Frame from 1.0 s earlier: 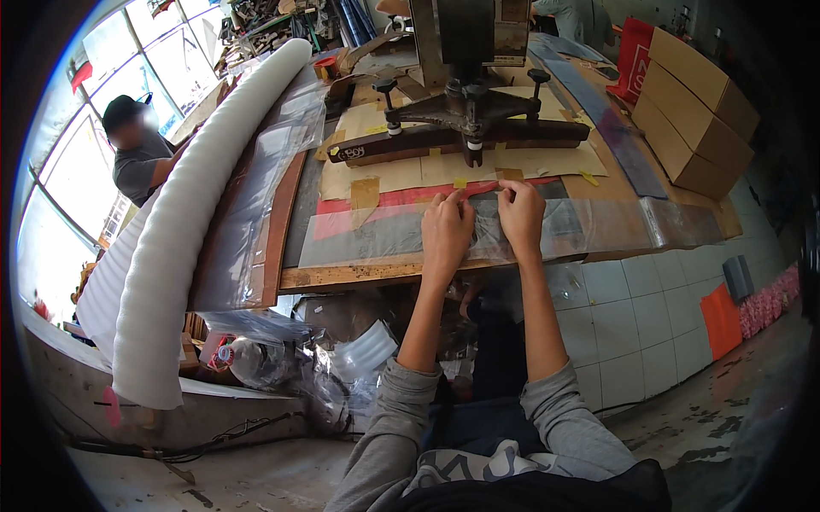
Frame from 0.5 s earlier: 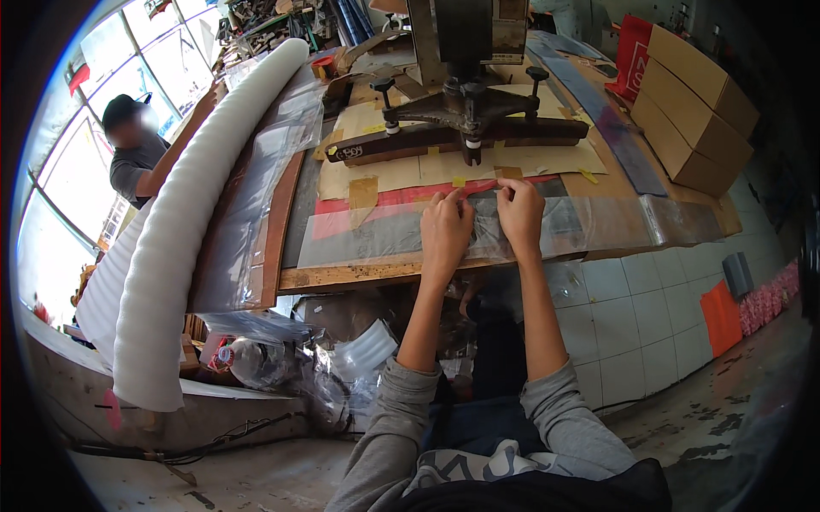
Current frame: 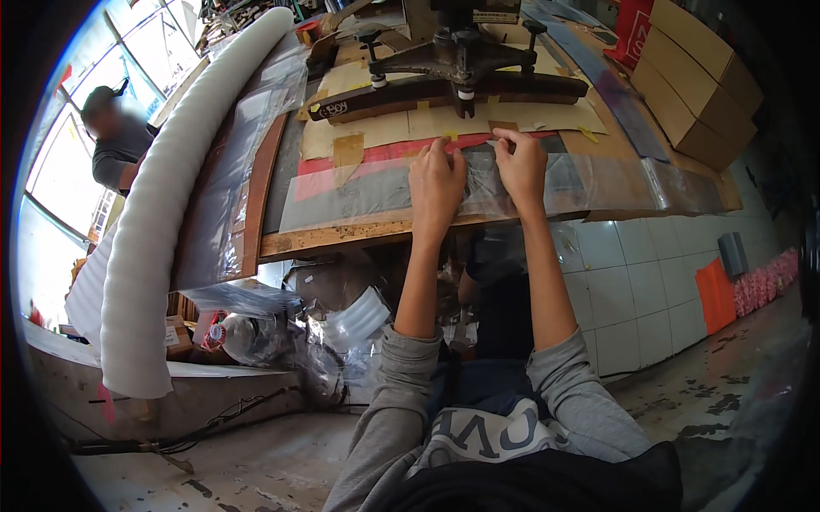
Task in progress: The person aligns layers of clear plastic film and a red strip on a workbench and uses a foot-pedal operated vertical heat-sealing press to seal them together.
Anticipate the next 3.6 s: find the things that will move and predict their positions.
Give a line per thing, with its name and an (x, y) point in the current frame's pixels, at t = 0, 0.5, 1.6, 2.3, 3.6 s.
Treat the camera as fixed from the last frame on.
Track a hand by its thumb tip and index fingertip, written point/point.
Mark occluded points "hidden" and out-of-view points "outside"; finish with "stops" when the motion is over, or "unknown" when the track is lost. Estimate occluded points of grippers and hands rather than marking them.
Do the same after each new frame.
clear plastic film sheet: (491, 211) (498, 213) (508, 216) (506, 218) (496, 204)
left hand: (458, 151)/(449, 140) (457, 148)/(437, 131) (470, 168)/(474, 171) (455, 158)/(452, 146) (441, 149)/(437, 123)
right hand: (500, 140)/(498, 132) (501, 139)/(495, 131) (502, 129)/(489, 122) (495, 141)/(471, 123) (494, 153)/(480, 131)

